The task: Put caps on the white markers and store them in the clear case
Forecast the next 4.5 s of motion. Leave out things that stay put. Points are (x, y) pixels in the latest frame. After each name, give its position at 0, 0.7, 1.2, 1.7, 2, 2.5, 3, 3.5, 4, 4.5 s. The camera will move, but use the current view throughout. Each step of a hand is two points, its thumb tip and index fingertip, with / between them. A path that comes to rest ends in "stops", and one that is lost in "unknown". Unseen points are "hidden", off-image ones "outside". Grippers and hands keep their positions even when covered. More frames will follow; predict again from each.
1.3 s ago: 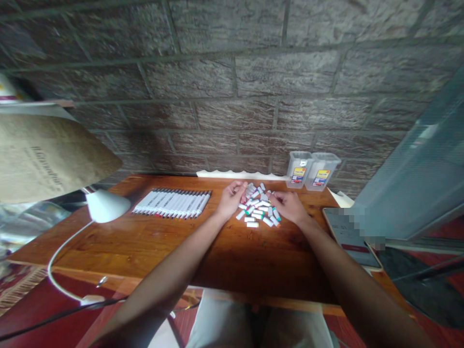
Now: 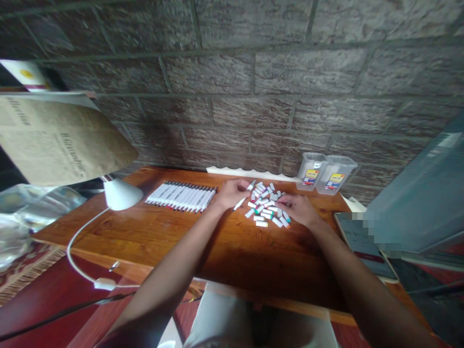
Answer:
white marker: (244, 195) (252, 188) (252, 185) (246, 181) (239, 177) (244, 178) (252, 185) (255, 190) (264, 201) (264, 204)
left hand: (250, 194)/(250, 191) (254, 181)/(255, 179) (252, 180)/(251, 177) (245, 175)/(245, 172) (239, 170)/(240, 169) (246, 175)/(246, 172) (256, 183)/(252, 180) (260, 188)/(259, 184) (270, 207)/(271, 199) (270, 209)/(272, 201)
right hand: (277, 205)/(276, 207) (273, 208)/(272, 211) (273, 209)/(272, 212) (267, 209)/(261, 206) (254, 220)/(247, 220) (264, 202)/(260, 198) (267, 200)/(264, 193) (272, 196)/(270, 188) (285, 186)/(285, 181) (287, 185)/(288, 180)

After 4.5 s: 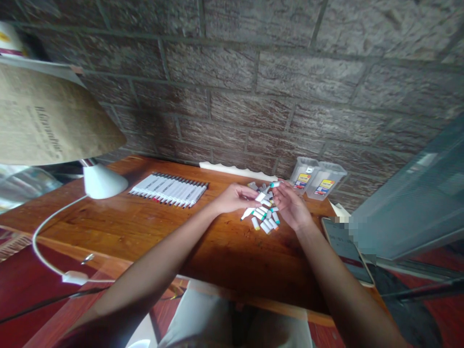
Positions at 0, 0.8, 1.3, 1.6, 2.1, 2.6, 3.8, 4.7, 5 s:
white marker: (255, 203) (245, 180) (236, 174) (236, 173) (237, 170) (244, 177) (253, 201) (255, 202) (257, 205)
white cap with teal end: (274, 185) (271, 190) (263, 195) (260, 197) hidden hidden hidden hidden hidden
left hand: (260, 209)/(263, 201) (246, 180)/(248, 173) (239, 172)/(238, 171) (238, 170)/(237, 168) (239, 170)/(239, 165) (245, 177)/(245, 169) (256, 208)/(256, 201) (260, 210)/(257, 205) (263, 211)/(259, 208)
right hand: (280, 186)/(281, 182) (273, 191)/(273, 187) (265, 195)/(261, 193) (258, 200)/(257, 197) (263, 196)/(263, 192) (259, 199)/(257, 195) (278, 211)/(281, 214) (264, 194)/(262, 191) (262, 199)/(261, 200)

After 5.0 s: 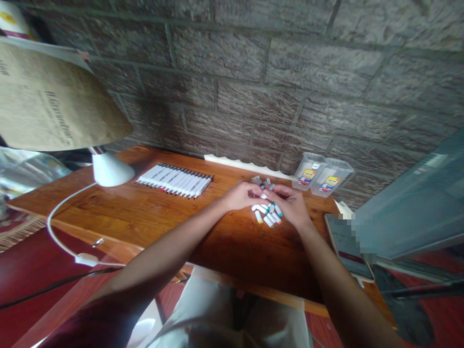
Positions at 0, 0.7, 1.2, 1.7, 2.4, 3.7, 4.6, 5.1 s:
white marker: (261, 197) (260, 202) (256, 216) (253, 209) (266, 204) (259, 204) (250, 213) (281, 198)
left hand: (267, 203)/(262, 201) (237, 155)/(241, 171) (227, 151)/(233, 167) (232, 157)/(237, 173) (252, 209)/(255, 206) (251, 182)/(251, 184) (246, 173)/(245, 177) (266, 201)/(266, 205)
right hand: (266, 191)/(265, 192) (261, 195)/(258, 198) (250, 202)/(253, 207) (246, 198)/(248, 200) (265, 192)/(267, 191) (260, 195)/(261, 194) (246, 188)/(258, 206) (305, 171)/(298, 191)

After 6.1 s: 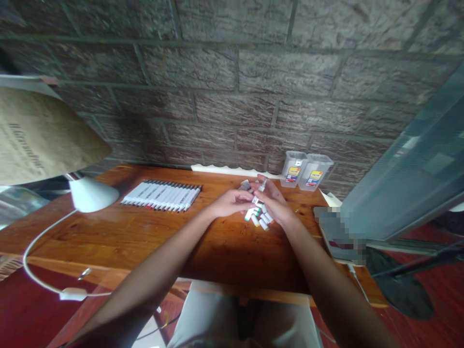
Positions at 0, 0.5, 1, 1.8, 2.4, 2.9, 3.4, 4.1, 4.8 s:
white marker: (256, 200) (241, 180) (242, 182) (242, 179) (247, 189) (249, 192) (250, 197) (260, 210) (254, 193)
white cap with teal end: hidden hidden hidden (275, 190) (275, 185) (267, 189) (264, 197) (276, 213) (268, 191)
left hand: (256, 209)/(258, 205) (247, 192)/(244, 186) (247, 193)/(247, 184) (244, 187)/(246, 189) (247, 194)/(247, 197) (249, 198)/(249, 196) (250, 199)/(250, 200) (260, 217)/(259, 217) (252, 199)/(252, 194)
right hand: (256, 193)/(258, 179) (251, 198)/(265, 182) (271, 200)/(275, 201) (274, 188)/(274, 192) (277, 177)/(276, 189) (269, 182)/(267, 188) (263, 187)/(264, 203) (292, 176)/(280, 194) (280, 175)/(274, 191)

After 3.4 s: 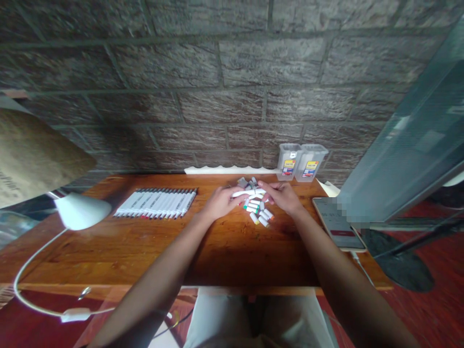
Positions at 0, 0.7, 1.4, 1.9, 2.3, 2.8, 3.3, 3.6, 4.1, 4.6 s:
white marker: (247, 193) (259, 206) (250, 189) (248, 183) (247, 186) (248, 180) (249, 182) (254, 176) (300, 154) (289, 148)
white cap with teal end: (261, 191) (275, 206) (263, 185) (262, 176) (260, 184) (266, 175) (265, 177) (272, 171) (310, 160) (291, 134)
left hand: (247, 196)/(247, 196) (259, 212)/(258, 212) (249, 195)/(249, 189) (244, 191)/(246, 187) (243, 191)/(246, 185) (242, 188)/(242, 179) (243, 189)/(244, 182) (243, 188)/(242, 179) (241, 186)/(242, 181) (238, 185)/(241, 182)
right hand: (259, 181)/(262, 198) (288, 167)/(277, 187) (275, 168)/(271, 185) (266, 177)/(264, 173) (255, 190)/(253, 180) (265, 179)/(265, 174) (268, 173)/(273, 182) (278, 168)/(280, 170) (305, 159)/(310, 154) (289, 137)/(292, 137)

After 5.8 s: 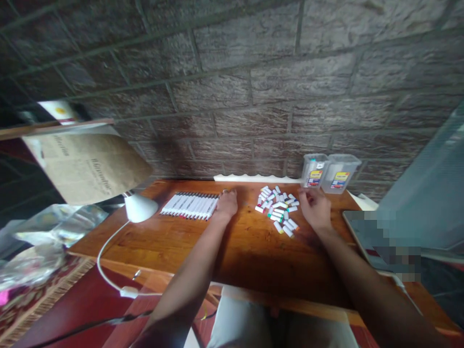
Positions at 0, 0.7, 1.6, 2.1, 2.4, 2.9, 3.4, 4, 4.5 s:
white marker: (214, 206) (257, 214) (257, 187) (260, 189) (260, 190) (264, 190) (267, 190) stops
white marker cap: hidden hidden hidden (285, 226) (286, 225) (282, 200) stops
left hand: (232, 201)/(236, 196) (261, 207)/(251, 215) (259, 182)/(256, 189) (262, 184)/(260, 189) (261, 184)/(259, 189) (269, 197)/(270, 188) (268, 195)/(268, 185) stops
right hand: (302, 190)/(298, 191) (294, 192)/(291, 197) (284, 232)/(283, 227) (286, 232)/(286, 229) (289, 229)/(285, 226) (283, 205)/(279, 200) stops

